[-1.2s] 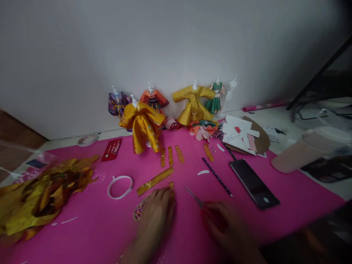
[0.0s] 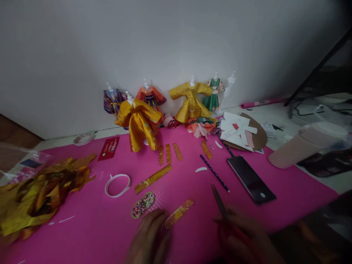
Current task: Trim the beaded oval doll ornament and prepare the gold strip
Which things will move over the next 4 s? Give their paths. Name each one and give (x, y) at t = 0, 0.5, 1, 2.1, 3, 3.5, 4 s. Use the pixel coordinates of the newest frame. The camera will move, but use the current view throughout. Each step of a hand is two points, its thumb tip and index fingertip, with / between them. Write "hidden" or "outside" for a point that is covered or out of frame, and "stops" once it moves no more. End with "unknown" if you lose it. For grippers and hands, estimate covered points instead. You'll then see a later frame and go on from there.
red-handled scissors: (225, 216) (208, 216) (203, 216) (203, 220) (206, 215) (216, 214) (225, 213)
beaded oval ornament: (143, 205) (143, 205) (143, 205) (143, 205) (143, 205) (142, 209) (140, 221)
right hand: (227, 238)/(218, 218) (206, 232)/(197, 201) (201, 229)/(191, 200) (198, 233)/(194, 205) (201, 226)/(193, 201) unknown

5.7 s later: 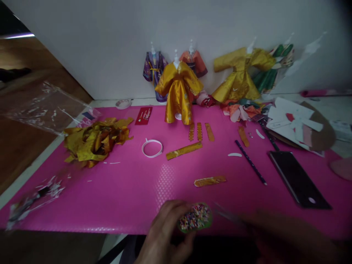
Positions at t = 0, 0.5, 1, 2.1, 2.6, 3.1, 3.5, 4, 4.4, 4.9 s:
red-handled scissors: hidden (232, 230) hidden (231, 227) (229, 226) (231, 202) (224, 198) (221, 197) stops
beaded oval ornament: (195, 219) (193, 218) (194, 217) (195, 216) (195, 215) (175, 193) (172, 187) stops
left hand: (182, 224)/(189, 206) (182, 227)/(188, 209) (182, 226)/(190, 206) (182, 226)/(192, 206) (182, 227)/(191, 205) (171, 198)/(173, 188) (168, 194)/(170, 183) (199, 206)/(201, 198) stops

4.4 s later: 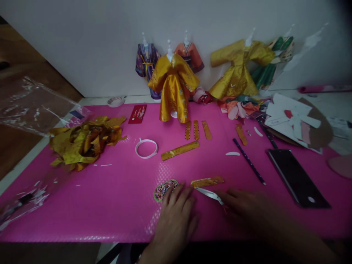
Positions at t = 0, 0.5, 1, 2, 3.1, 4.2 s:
red-handled scissors: (219, 199) (218, 199) (218, 198) (225, 211) hidden (236, 220)
beaded oval ornament: (164, 191) (164, 191) (164, 191) (164, 191) (183, 217) (187, 215)
left hand: (195, 210)/(198, 200) (195, 211)/(198, 199) (194, 211)/(197, 199) (187, 211)/(193, 207) (173, 227)/(182, 213) (172, 237)/(191, 220)
right hand: (230, 206)/(218, 199) (230, 205)/(217, 199) (229, 205)/(215, 197) (236, 219)/(221, 210) unknown

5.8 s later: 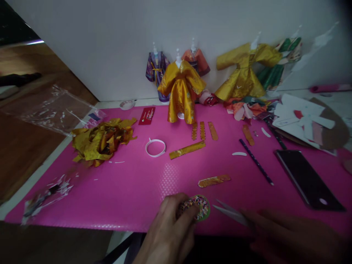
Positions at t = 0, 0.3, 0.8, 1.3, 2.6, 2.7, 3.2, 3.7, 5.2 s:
red-handled scissors: (243, 219) (243, 220) (240, 221) (236, 222) (230, 220) (229, 220) (228, 220) (231, 211) (240, 219)
left hand: (184, 224)/(200, 207) (185, 223)/(199, 209) (185, 224)/(201, 208) (187, 223)/(200, 206) (187, 223)/(197, 205) (188, 224)/(197, 205) (188, 222)/(199, 205) (190, 211)/(196, 196) (190, 221)/(209, 203)

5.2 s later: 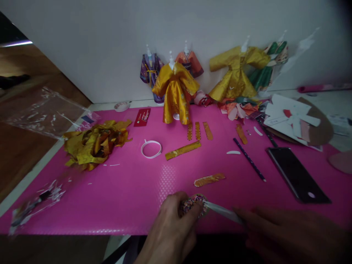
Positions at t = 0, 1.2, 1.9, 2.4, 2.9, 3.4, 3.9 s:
right hand: (261, 226)/(237, 217) (252, 225)/(239, 226) (251, 225)/(235, 223) unknown

